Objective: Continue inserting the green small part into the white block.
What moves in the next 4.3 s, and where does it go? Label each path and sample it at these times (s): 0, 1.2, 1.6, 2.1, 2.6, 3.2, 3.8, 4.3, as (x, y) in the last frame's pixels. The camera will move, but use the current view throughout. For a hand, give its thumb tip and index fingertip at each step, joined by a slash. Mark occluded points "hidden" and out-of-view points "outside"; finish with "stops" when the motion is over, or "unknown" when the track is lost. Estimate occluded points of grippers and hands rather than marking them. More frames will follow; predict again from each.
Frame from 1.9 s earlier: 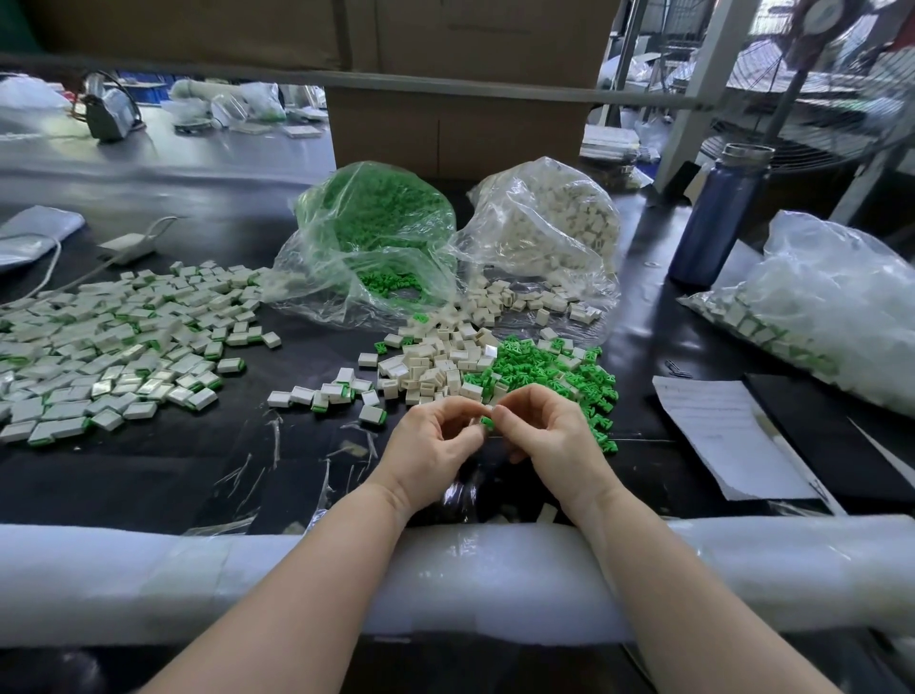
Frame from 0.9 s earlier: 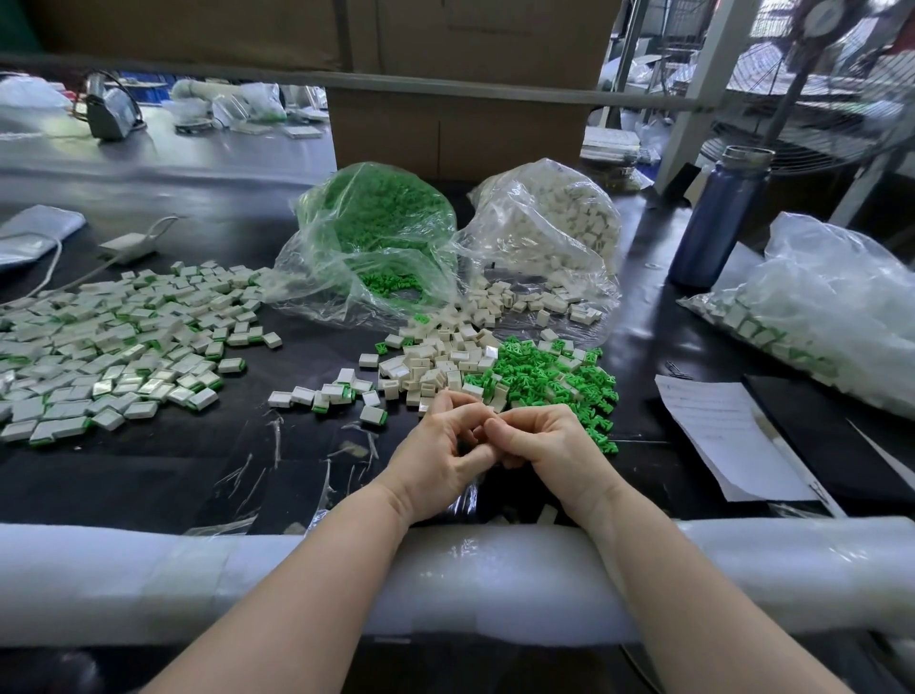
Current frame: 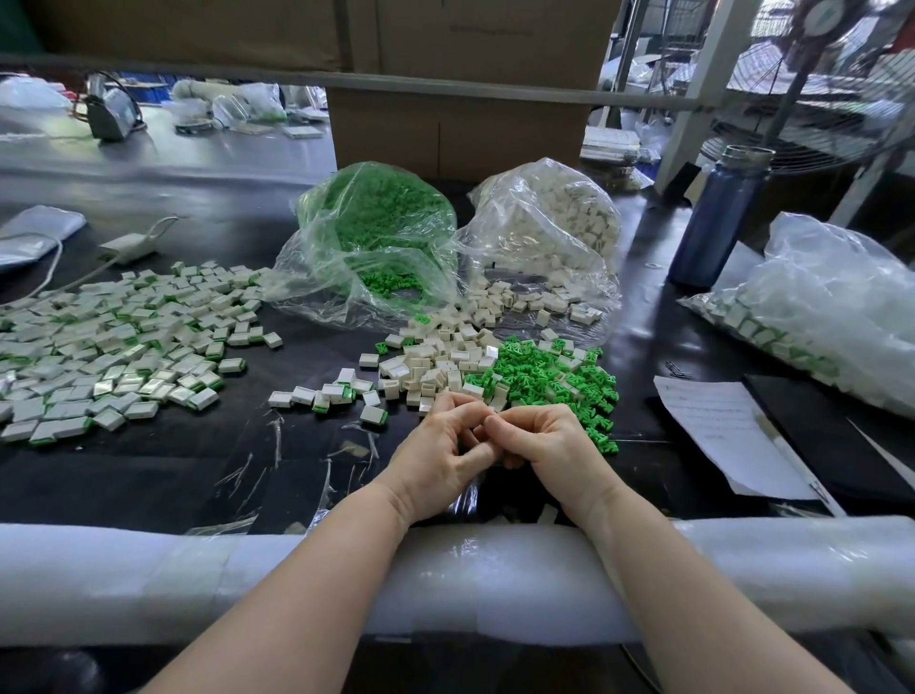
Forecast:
white block with green insert: (482, 431) (492, 425) (485, 419) (471, 404) hidden hidden (385, 413) (385, 413)
left hand: (502, 443)/(506, 436) (496, 428)/(499, 425) (496, 425)/(494, 426) (472, 408)/(474, 388) (390, 402)/(398, 385) (475, 415)/(461, 410) (487, 427)/(481, 424) (490, 430)/(484, 423)
right hand: (479, 421)/(471, 438) (492, 398)/(477, 412) (485, 420)/(491, 420) (504, 402)/(510, 409) (538, 398)/(540, 403) (511, 416)/(515, 411) (512, 412)/(511, 402) (506, 415)/(508, 409)

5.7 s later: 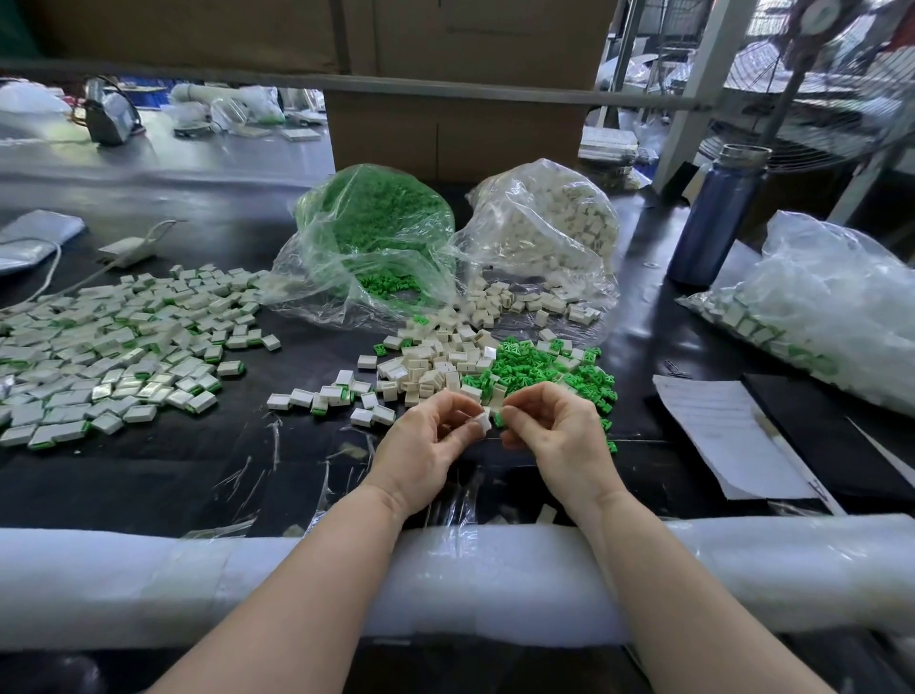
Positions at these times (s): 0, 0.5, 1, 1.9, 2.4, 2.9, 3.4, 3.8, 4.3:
small white block: (483, 421) (484, 428) (483, 443) (487, 442) (481, 429) (485, 430) (483, 420) (481, 437) (481, 437)
small green plastic part: (497, 418) (490, 423) (489, 432) (496, 427) (493, 423) (493, 421) (492, 419) (489, 433) (489, 434)
left hand: (490, 423)/(489, 416) (484, 428)/(493, 419) (484, 440)/(494, 436) (491, 439)/(502, 432) (480, 421)/(491, 426) (484, 425)/(494, 426) (485, 425)/(492, 421) (485, 437)/(489, 435) (486, 434)/(489, 435)
right hand: (497, 412)/(501, 407) (490, 424)/(487, 419) (487, 439)/(493, 431) (489, 434)/(498, 424) (490, 418)/(493, 429) (488, 421)/(489, 427) (492, 418)/(493, 422) (487, 426)/(493, 436) (487, 428)/(493, 436)

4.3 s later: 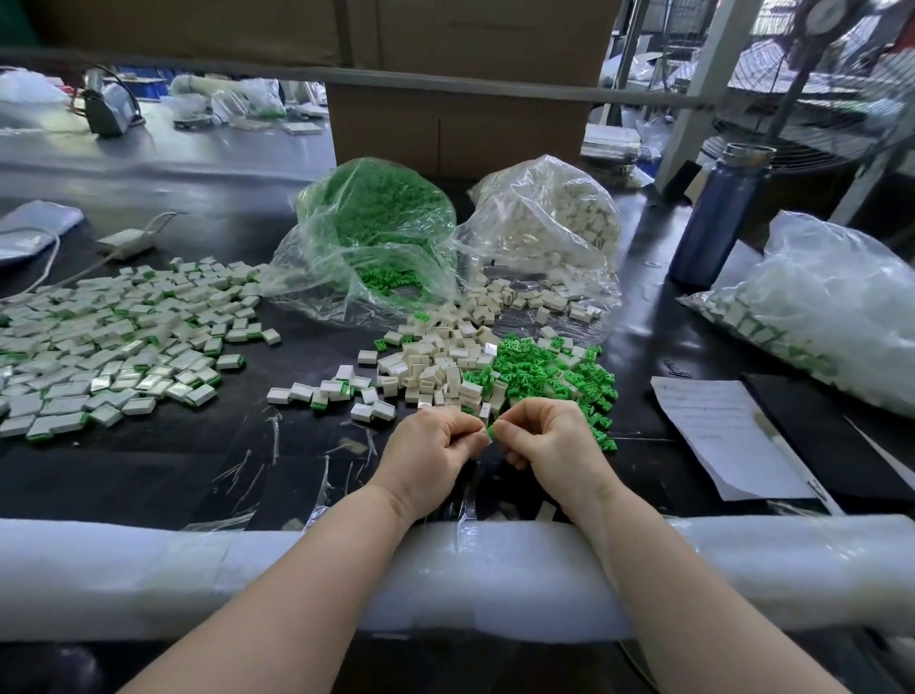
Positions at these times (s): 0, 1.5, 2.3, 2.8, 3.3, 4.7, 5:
left hand: (486, 431)/(489, 431) (487, 426)/(491, 417) (487, 425)/(491, 417) (487, 430)/(489, 430) (491, 422)/(502, 414) (492, 436)/(507, 429) (494, 439)/(506, 437)
right hand: (487, 424)/(493, 433) (488, 419)/(496, 428) (492, 418)/(494, 425) (488, 429)/(490, 439) (486, 417)/(493, 423) (480, 420)/(468, 437) (481, 420)/(471, 437)

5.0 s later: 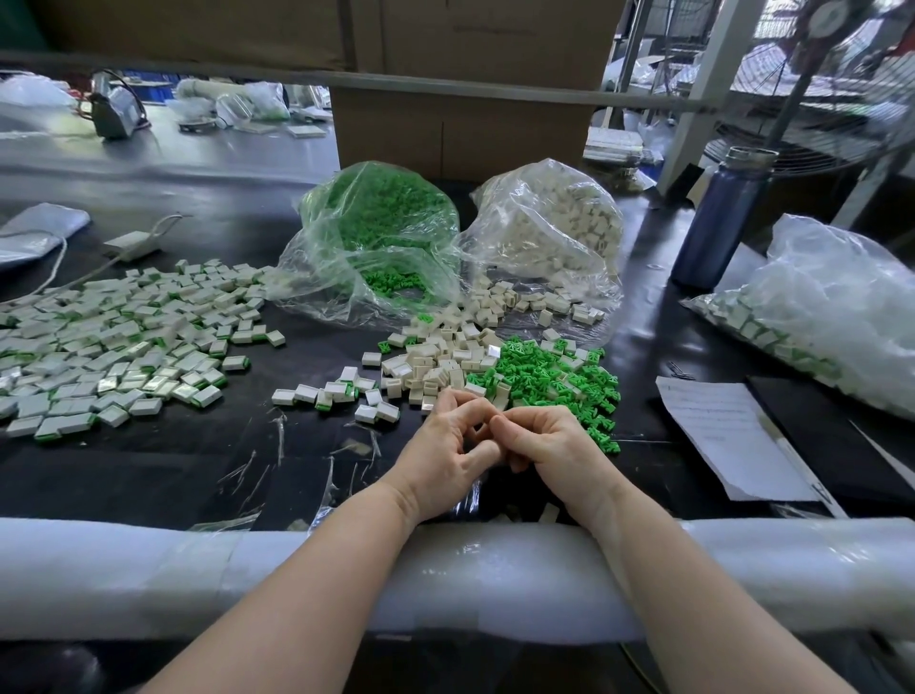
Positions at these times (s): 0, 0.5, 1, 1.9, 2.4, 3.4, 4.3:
left hand: (497, 441)/(510, 438) (498, 426)/(500, 423) (488, 420)/(495, 406) (503, 439)/(491, 423) (505, 443)/(494, 431) (391, 390)/(399, 376) (446, 413)/(447, 370)
right hand: (485, 422)/(475, 439) (497, 399)/(481, 413) (479, 433)/(485, 417) (492, 424)/(486, 423) (493, 427)/(488, 430) (567, 396)/(563, 386) (536, 407)/(536, 399)

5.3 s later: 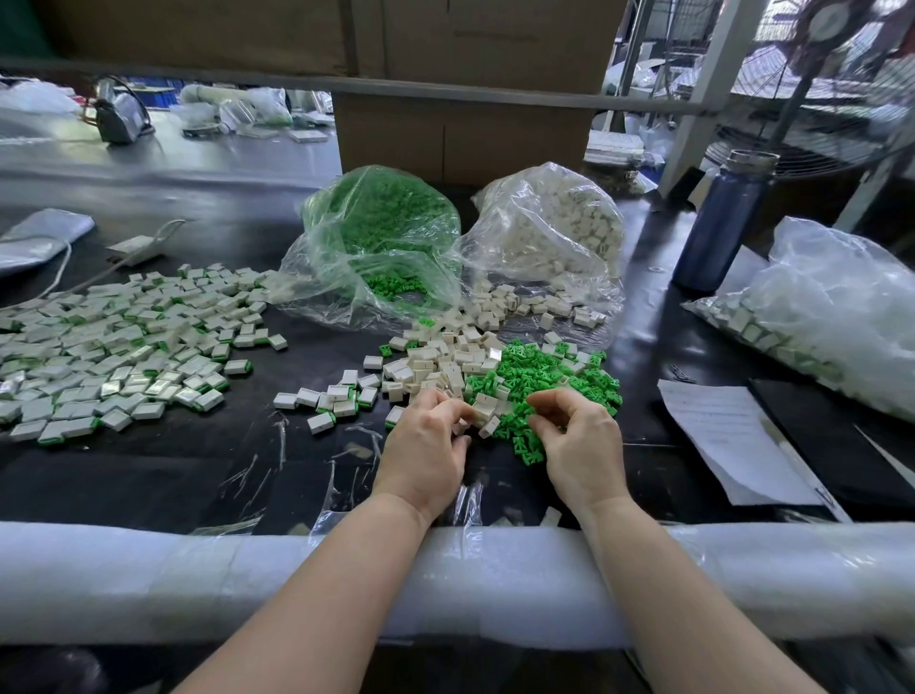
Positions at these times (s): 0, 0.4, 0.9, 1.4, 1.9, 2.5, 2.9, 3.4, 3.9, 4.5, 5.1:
small white block: (462, 421) (459, 425) (467, 423) (488, 428) (491, 428) (491, 443) (491, 450) (487, 424) (490, 435) (489, 439) (495, 430)
small green plastic part: hidden hidden hidden (508, 416) (501, 428) (498, 435) (498, 429) (498, 421) (497, 434) (498, 438) (498, 430)
left hand: (465, 424)/(477, 403) (460, 416)/(466, 403) (467, 419)/(461, 413) (491, 435)/(493, 423) (492, 432)/(499, 419) (491, 441)/(501, 437) (495, 445)/(502, 441) (487, 419)/(495, 426) (492, 428)/(498, 440) (492, 432)/(495, 442) (494, 426)/(506, 430)
right hand: (529, 413)/(523, 400) (526, 413)/(526, 409) (518, 421)/(520, 421) (510, 412)/(513, 406) (497, 424)/(501, 419) (496, 440)/(501, 430) (493, 444)/(499, 436) (500, 417)/(498, 424) (496, 424)/(499, 436) (494, 427)/(501, 442) (494, 419)/(500, 429)

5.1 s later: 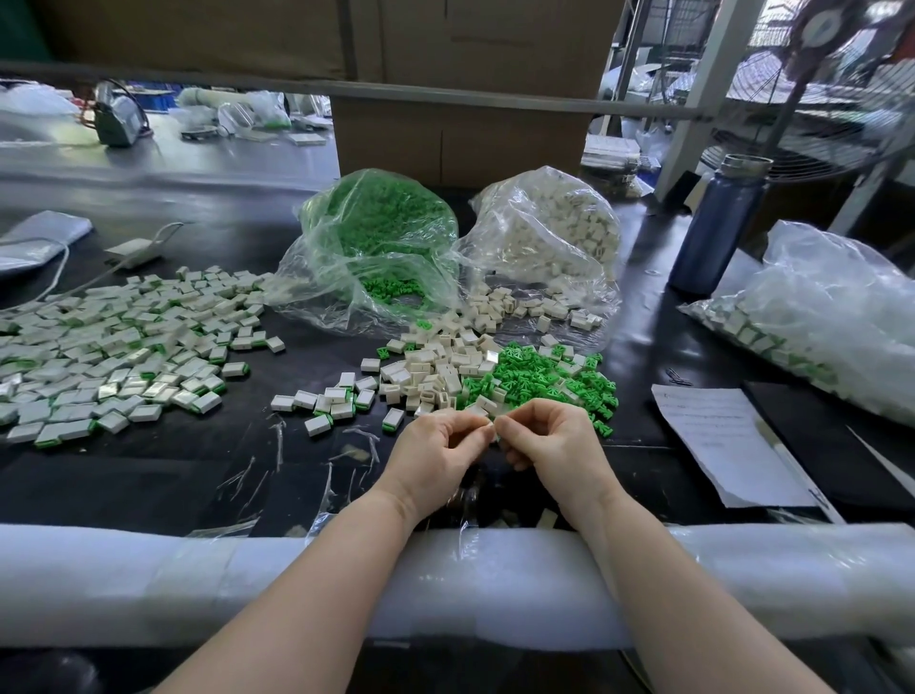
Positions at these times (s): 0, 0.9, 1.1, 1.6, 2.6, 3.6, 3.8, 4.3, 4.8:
small white block: (492, 432) (483, 429) (481, 430) (479, 435) (480, 431) (422, 391) hidden hidden hidden
small green plastic part: (495, 432) hidden hidden hidden hidden (425, 388) hidden hidden hidden
left hand: (491, 428)/(503, 432) (498, 431)/(501, 425) (499, 434)/(504, 428) (497, 443)/(507, 434) (499, 430)/(503, 424) (419, 390)/(423, 370) (381, 392)/(378, 372) (392, 407)/(376, 381) (441, 412)/(439, 396)
right hand: (490, 421)/(496, 431) (485, 414)/(475, 442) (479, 417)/(474, 436) (478, 427)/(468, 441) (485, 411)/(471, 432) (502, 411)/(510, 418) (506, 409)/(517, 420) (515, 419)/(516, 420) (491, 431)/(492, 415)

